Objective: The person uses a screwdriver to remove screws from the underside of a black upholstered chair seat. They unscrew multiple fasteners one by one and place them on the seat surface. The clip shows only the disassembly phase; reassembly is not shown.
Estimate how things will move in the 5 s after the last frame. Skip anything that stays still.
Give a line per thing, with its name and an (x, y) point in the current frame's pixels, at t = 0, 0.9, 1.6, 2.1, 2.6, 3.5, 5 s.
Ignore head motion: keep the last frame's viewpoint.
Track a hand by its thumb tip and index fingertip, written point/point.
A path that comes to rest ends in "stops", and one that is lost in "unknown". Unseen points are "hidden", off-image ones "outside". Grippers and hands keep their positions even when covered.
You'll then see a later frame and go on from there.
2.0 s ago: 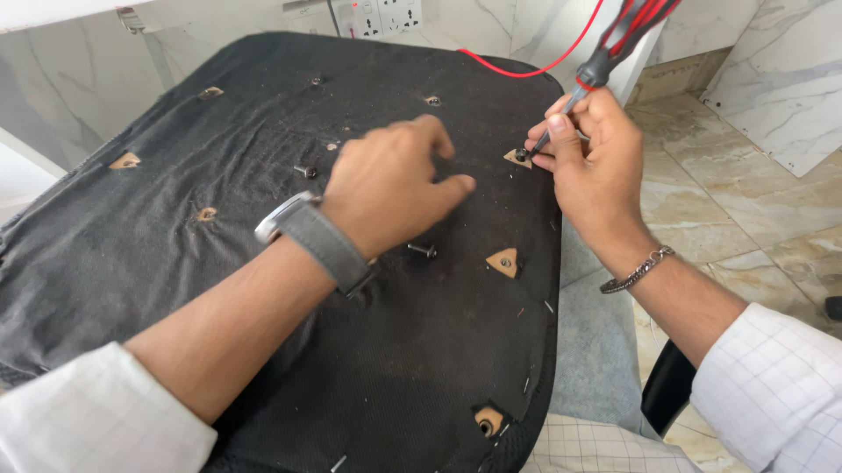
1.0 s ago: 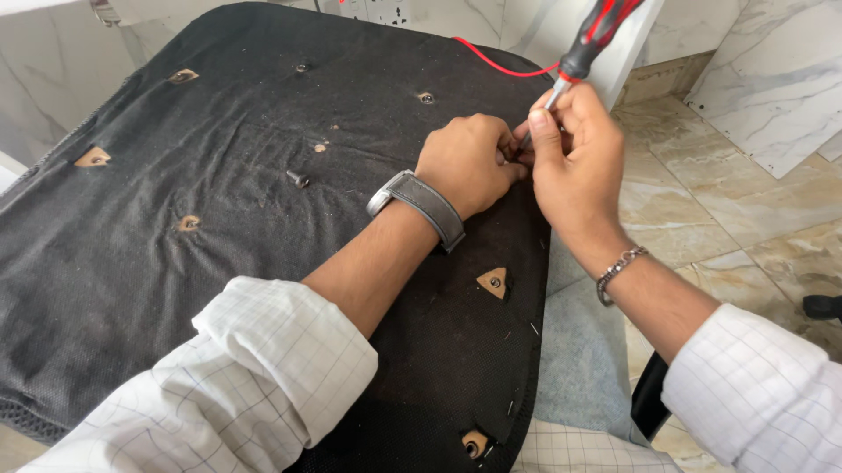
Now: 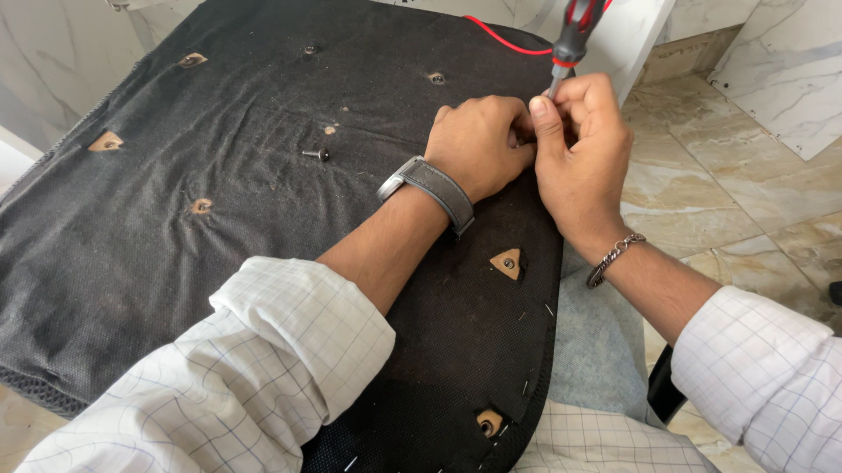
red and black screwdriver: (570, 46) (551, 40) (538, 46) (546, 38) (514, 37) (491, 27) (550, 28)
left hand: (532, 146)/(522, 138) (533, 125)/(550, 87) (570, 88)/(533, 85) (565, 48)/outside (516, 56)/(529, 6) (526, 38)/(503, 25) (567, 76)/(541, 29)
right hand: (535, 98)/(550, 105) (528, 104)/(542, 108) (531, 113)/(538, 116) (528, 118)/(533, 111) (526, 111)/(522, 118) (510, 115)/(533, 114) (531, 111)/(531, 110)

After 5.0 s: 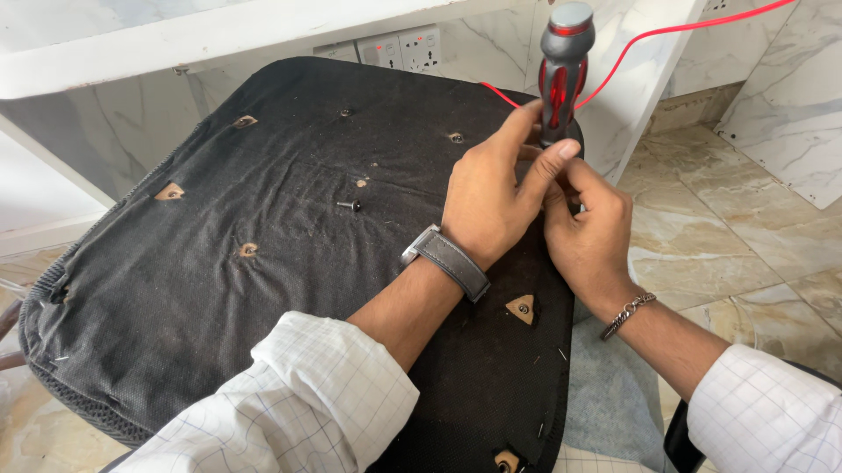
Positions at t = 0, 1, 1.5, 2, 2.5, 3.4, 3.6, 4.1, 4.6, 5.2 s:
red and black screwdriver: (559, 105) (572, 120) (562, 118) (559, 111) (581, 116) (586, 119) (581, 118) (565, 102) (539, 118) (553, 112)
left hand: (575, 148)/(552, 106) (575, 164)/(547, 162) (576, 163)/(548, 162) (555, 174)/(551, 160) (539, 195)/(532, 186) (543, 198)/(532, 187) (542, 199)/(532, 188) (550, 156)/(550, 120) (564, 157)/(536, 163) (576, 134)/(546, 113)

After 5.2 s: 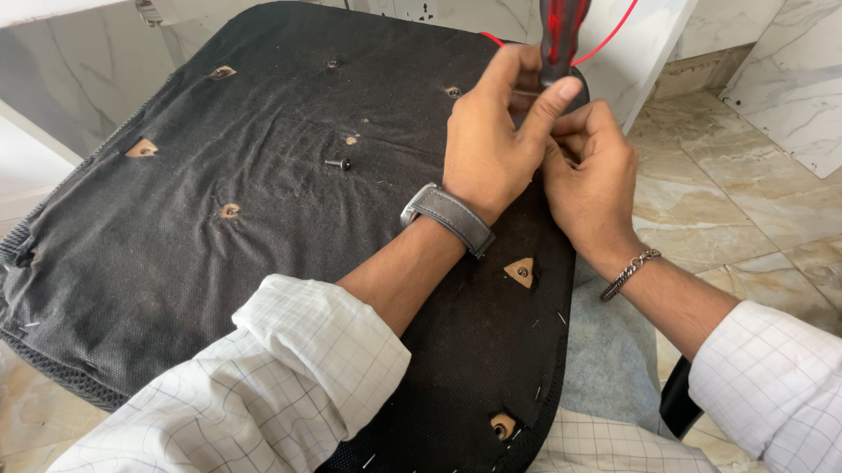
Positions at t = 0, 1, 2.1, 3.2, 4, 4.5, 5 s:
red and black screwdriver: (556, 59) (544, 46) (544, 50) (546, 47) (539, 47) (545, 59) (602, 59)
left hand: (581, 82)/(548, 59) (552, 72)/(542, 52) (548, 71)/(540, 59) (554, 75)/(543, 59) (543, 63)/(541, 48) (575, 84)/(531, 66) (577, 142)/(567, 114)
right hand: (541, 129)/(554, 132) (539, 128)/(544, 129) (535, 128)/(545, 131) (540, 128)/(548, 135) (540, 128)/(544, 136) (540, 130)/(544, 130) (561, 126)/(559, 126)

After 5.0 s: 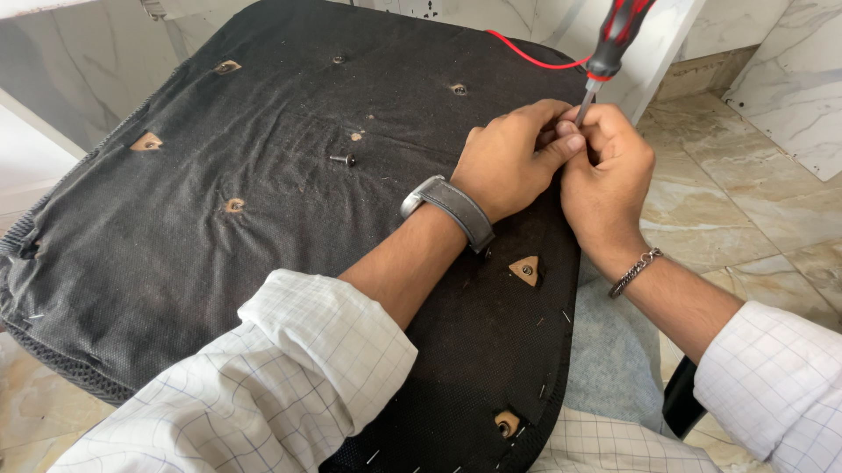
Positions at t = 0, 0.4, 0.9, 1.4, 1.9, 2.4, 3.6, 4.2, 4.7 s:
red and black screwdriver: (606, 58) (601, 58) (626, 72) (618, 71) (602, 88) (581, 85) (625, 67) (629, 64) (361, 60)
black upholstered chair seat: (329, 222) (329, 222) (329, 222) (329, 222) (329, 222) (328, 216) (375, 234) (375, 234) (413, 241)
short black screw: hidden hidden hidden (459, 128) (352, 116) (359, 164) stops
left hand: (580, 141)/(570, 112) (547, 162)/(539, 149) (545, 145)/(535, 140) (457, 142)/(439, 139) (361, 134)/(360, 129) (124, 118)/(82, 149) (343, 288)/(313, 201) (421, 316)/(425, 213) (247, 141)/(194, 97)
right hand: (564, 125)/(562, 125) (564, 120)/(561, 124) (559, 118)/(556, 124) (534, 133)/(533, 138) (526, 140)/(525, 147) (507, 141)/(508, 145) (539, 109)/(537, 125) (530, 97)/(526, 107) (329, 158)/(336, 169)

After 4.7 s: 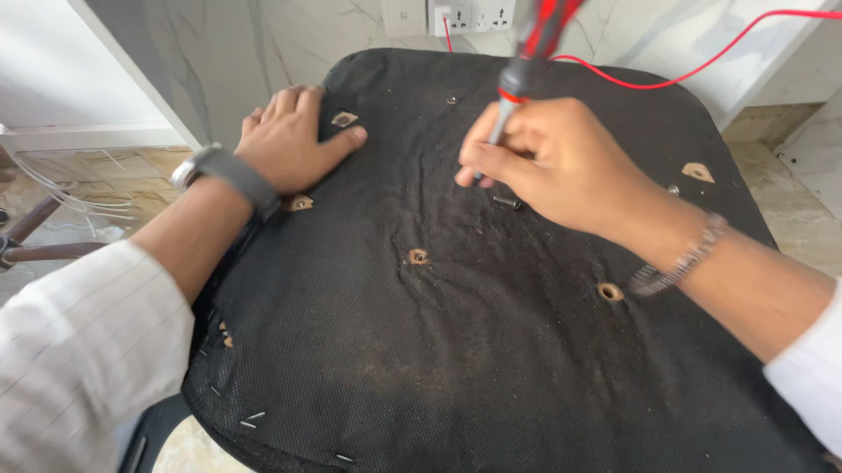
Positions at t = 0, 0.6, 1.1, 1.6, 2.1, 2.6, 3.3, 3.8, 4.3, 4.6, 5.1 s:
red and black screwdriver: (524, 68) (392, 23) (355, 34) (353, 35) (352, 32) (320, 33) (347, 35) (330, 37) (314, 44) (334, 33) (320, 38)
black upholstered chair seat: (507, 247) (543, 259) (539, 252) stops
left hand: (362, 132)/(314, 87) (361, 138)/(314, 132) (346, 147)/(332, 120) (350, 147)/(338, 154) (355, 153)/(341, 155) (344, 141)/(338, 139) (356, 140)/(351, 128) (347, 141)/(347, 127) (339, 140)/(337, 142) (341, 143)/(342, 133) (345, 134)/(340, 133)
right hand: (470, 155)/(469, 167) (349, 87)/(356, 99) (322, 109)/(334, 122) (335, 113)/(350, 127) (337, 110)/(345, 112) (323, 105)/(345, 109) (340, 106)/(353, 101) (331, 100)/(330, 101) (327, 106)/(341, 106) (338, 100)/(341, 108) (330, 106)/(335, 113)

